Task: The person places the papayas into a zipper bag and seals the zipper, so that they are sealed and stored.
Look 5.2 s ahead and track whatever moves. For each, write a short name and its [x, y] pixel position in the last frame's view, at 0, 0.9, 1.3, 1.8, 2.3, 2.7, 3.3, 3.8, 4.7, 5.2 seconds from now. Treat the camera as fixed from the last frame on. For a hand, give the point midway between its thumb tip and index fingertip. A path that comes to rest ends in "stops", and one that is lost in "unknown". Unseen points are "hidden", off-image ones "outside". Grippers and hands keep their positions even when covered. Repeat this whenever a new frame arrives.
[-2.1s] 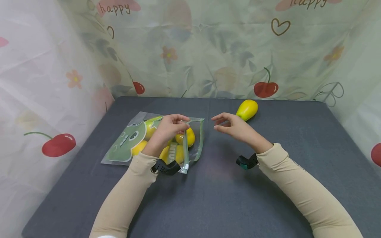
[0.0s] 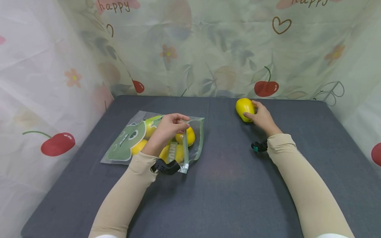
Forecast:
yellow papaya: [245, 110] [245, 110] [245, 108] [250, 106] [248, 108] [242, 116] [233, 124] [223, 139] [206, 150] [198, 147]
right hand: [246, 107] [247, 109] [248, 107] [252, 104] [251, 108] [245, 115] [236, 124] [227, 138] [210, 149] [203, 146]

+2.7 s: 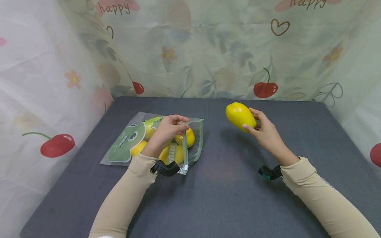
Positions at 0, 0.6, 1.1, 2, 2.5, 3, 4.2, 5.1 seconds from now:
yellow papaya: [241, 117] [232, 125] [222, 140] [206, 151] [198, 148] [191, 150] [186, 149] [183, 152]
right hand: [244, 116] [236, 125] [226, 139] [210, 150] [203, 148] [198, 149] [196, 146] [194, 149]

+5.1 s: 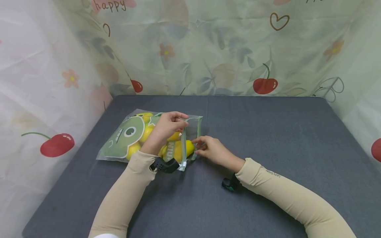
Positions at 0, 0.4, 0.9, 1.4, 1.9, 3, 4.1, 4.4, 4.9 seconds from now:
left hand: [189, 121] [188, 121] [188, 121] [189, 120] [189, 117] [189, 118] [185, 164] [188, 177] [187, 165]
right hand: [193, 147] [196, 148] [202, 145] [200, 148] [195, 160] [187, 162] [191, 161] stops

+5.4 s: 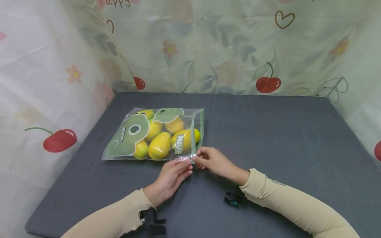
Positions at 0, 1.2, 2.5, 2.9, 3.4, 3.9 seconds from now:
clear zipper bag with green frog print: [157, 135] [157, 134] [164, 134] [170, 134] [172, 134] [174, 136]
left hand: [191, 158] [190, 159] [196, 161] [200, 164] [202, 166] [209, 181]
right hand: [194, 159] [194, 146] [207, 119] [215, 115] [218, 113] [219, 115]

